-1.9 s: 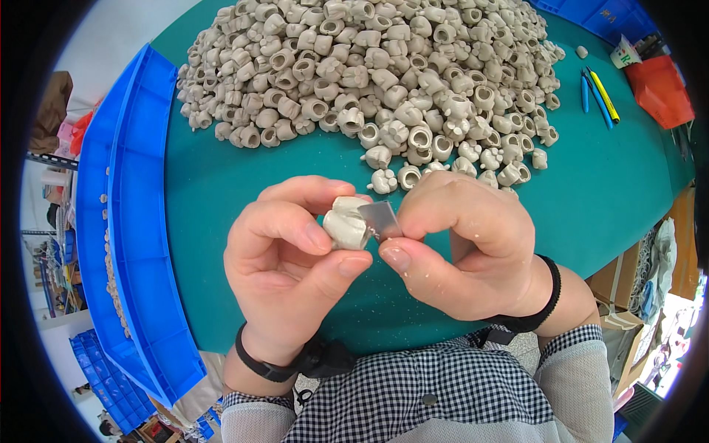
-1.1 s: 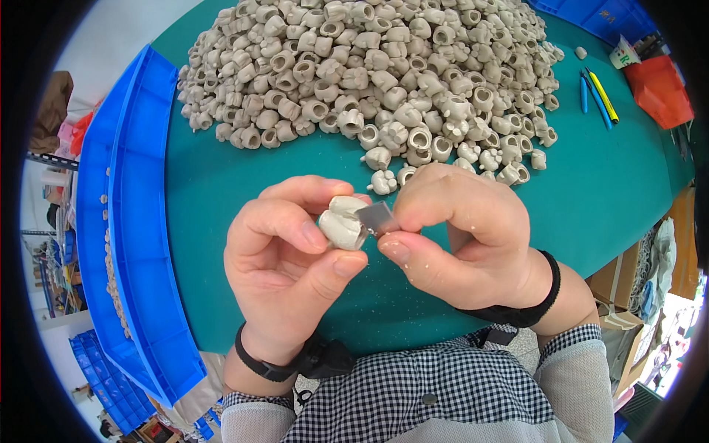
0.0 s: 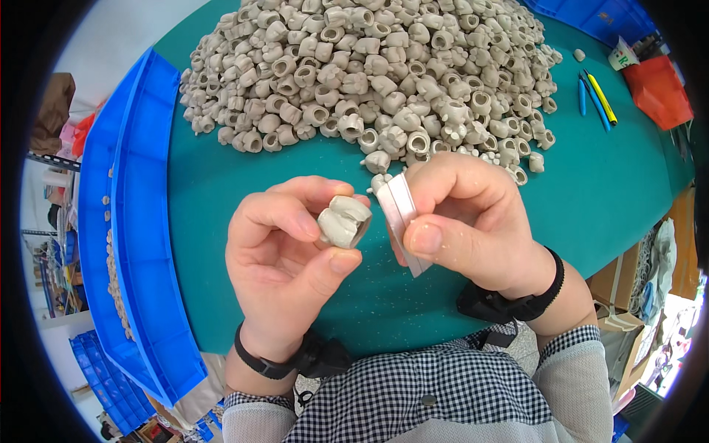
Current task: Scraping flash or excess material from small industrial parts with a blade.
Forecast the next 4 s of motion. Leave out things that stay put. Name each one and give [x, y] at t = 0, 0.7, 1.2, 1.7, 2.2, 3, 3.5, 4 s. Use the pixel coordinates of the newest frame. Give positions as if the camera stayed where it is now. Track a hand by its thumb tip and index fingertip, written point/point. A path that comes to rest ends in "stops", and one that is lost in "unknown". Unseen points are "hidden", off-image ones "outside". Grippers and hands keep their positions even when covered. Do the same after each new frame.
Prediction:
flat steel scraper blade: [403, 224] [418, 208] [417, 205] [417, 202] [415, 210] [397, 233] [394, 235] hidden
small hollow beige molded part: [345, 221] [330, 233] [333, 215] [335, 237] [337, 244] [345, 251] stops
left hand: [357, 265]/[306, 231] [273, 236]/[314, 189] [278, 227]/[309, 166] [298, 243]/[343, 176] [298, 259]/[318, 202] [327, 294]/[320, 214] unknown
right hand: [422, 234]/[417, 230] [425, 213]/[424, 208] unknown

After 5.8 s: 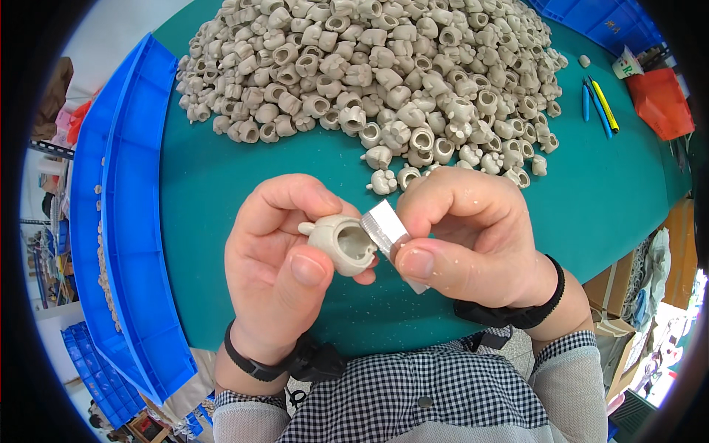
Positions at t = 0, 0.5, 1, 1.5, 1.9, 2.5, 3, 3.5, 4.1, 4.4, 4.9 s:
flat steel scraper blade: [390, 238] [391, 234] [390, 234] [391, 234] [392, 231] [390, 230] [392, 227] [387, 229] [416, 234] [419, 232] [435, 207]
small hollow beige molded part: [341, 244] [342, 243] [343, 244] [344, 246] [347, 246] [351, 245] [349, 244] [347, 238] [319, 217] [319, 219] [45, 211]
right hand: [410, 264]/[409, 247] [409, 259]/[409, 242] [407, 261]/[408, 244] [407, 261]/[410, 248] [408, 258]/[411, 245] [406, 255]/[411, 246] [410, 253]/[412, 240] [402, 252]/[409, 247] [424, 239]/[427, 236] [426, 238]/[428, 235] [440, 208]/[439, 207]

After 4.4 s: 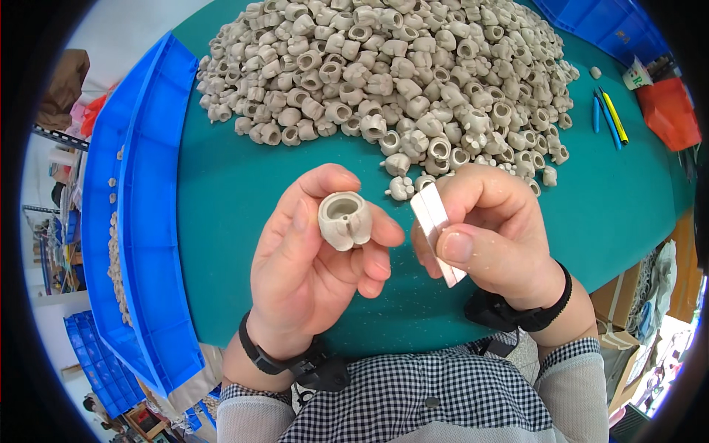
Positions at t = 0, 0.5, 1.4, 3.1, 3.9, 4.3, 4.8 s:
flat steel scraper blade: [439, 235] [453, 213] [457, 187] [425, 208] [416, 221] [410, 223] [437, 247]
small hollow beige molded part: [345, 220] [61, 198] hidden hidden hidden hidden hidden
small hollow beige molded part: hidden hidden [327, 108] [393, 230] [390, 235] stops
left hand: [288, 195]/[343, 165] [59, 212]/[63, 174] [325, 112]/[320, 94] [384, 251]/[386, 191] [379, 245]/[385, 196] [381, 250]/[383, 201] [386, 265]/[382, 199]
right hand: [445, 241]/[446, 238] [458, 214]/[456, 213] [464, 187]/[462, 192] [436, 242]/[442, 223] [431, 241]/[441, 226] [434, 234]/[439, 222] [453, 250]/[442, 251]

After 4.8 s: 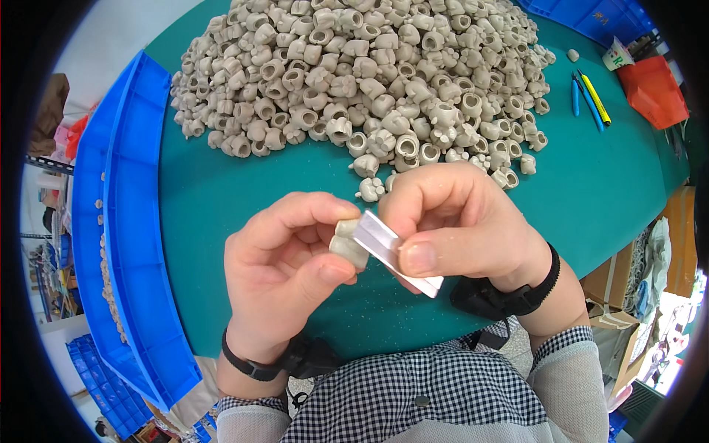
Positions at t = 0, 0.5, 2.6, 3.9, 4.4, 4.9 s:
flat steel scraper blade: [394, 251] [391, 215] hidden [364, 233] [391, 240] [390, 240]
small hollow beige molded part: [350, 245] [331, 223] [307, 229] [307, 230] [299, 228] [297, 229]
left hand: [340, 273]/[340, 206] [306, 250]/[306, 188] [325, 287]/[263, 215] [328, 286]/[263, 215] [310, 282]/[261, 200] [277, 275]/[272, 194]
right hand: [410, 254]/[402, 254] [409, 228]/[406, 221] unknown

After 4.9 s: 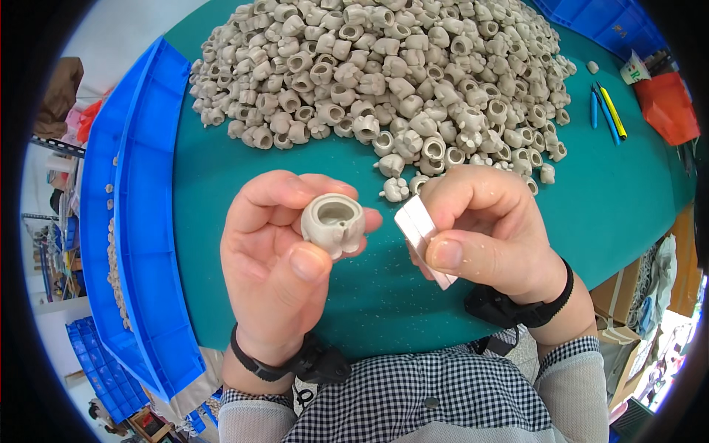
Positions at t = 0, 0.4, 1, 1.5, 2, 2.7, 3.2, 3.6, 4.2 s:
flat steel scraper blade: [424, 240] [430, 239] [438, 231] [458, 202] [463, 182] [409, 223] [410, 224] [408, 223] [401, 226]
small hollow beige molded part: [333, 225] [342, 228] [298, 179] hidden hidden hidden hidden hidden hidden
small hollow beige molded part: [395, 189] [395, 189] [395, 189] [395, 189] [374, 178] [365, 231] [392, 234] stops
left hand: [311, 271]/[306, 187] [347, 280]/[301, 204] [263, 216]/[261, 156] [288, 159]/[279, 137] [370, 198]/[366, 148] [348, 282]/[331, 185] [379, 278]/[342, 182] [379, 279]/[341, 183] [373, 283]/[348, 198]
right hand: [437, 251]/[438, 247] [440, 249]/[441, 245] [443, 243]/[445, 234] [464, 205]/[460, 201] [476, 185]/[468, 181] [424, 248]/[433, 241] [427, 249]/[435, 233] [425, 246]/[436, 234] [423, 237]/[431, 229]

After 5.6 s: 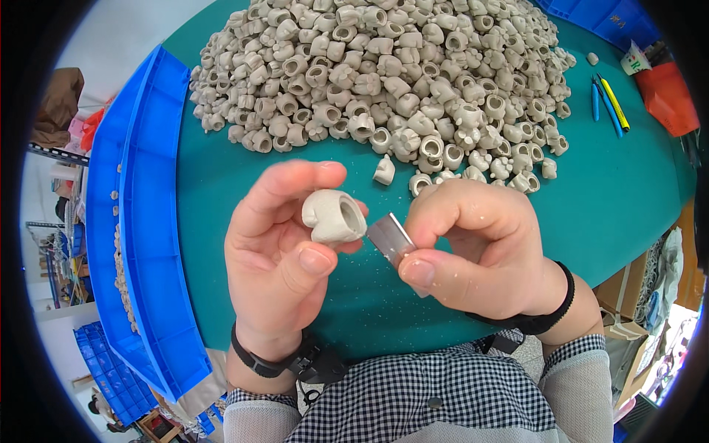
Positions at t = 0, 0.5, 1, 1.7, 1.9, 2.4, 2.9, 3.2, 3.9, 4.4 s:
left hand: [312, 264]/[303, 174] [320, 283]/[281, 228] [329, 286]/[287, 234] [339, 290]/[292, 248] [338, 292]/[292, 249] [335, 289]/[292, 244] [347, 272]/[293, 253] [329, 279]/[289, 224] [339, 283]/[298, 238] [343, 276]/[291, 239]
right hand: [413, 267]/[420, 259] [407, 270]/[414, 258] [406, 267]/[414, 257] [404, 258]/[415, 253] [404, 260]/[413, 253] [404, 264]/[409, 258] [403, 262]/[412, 261] [408, 256]/[418, 253] [405, 258]/[414, 250] [400, 259]/[411, 255]

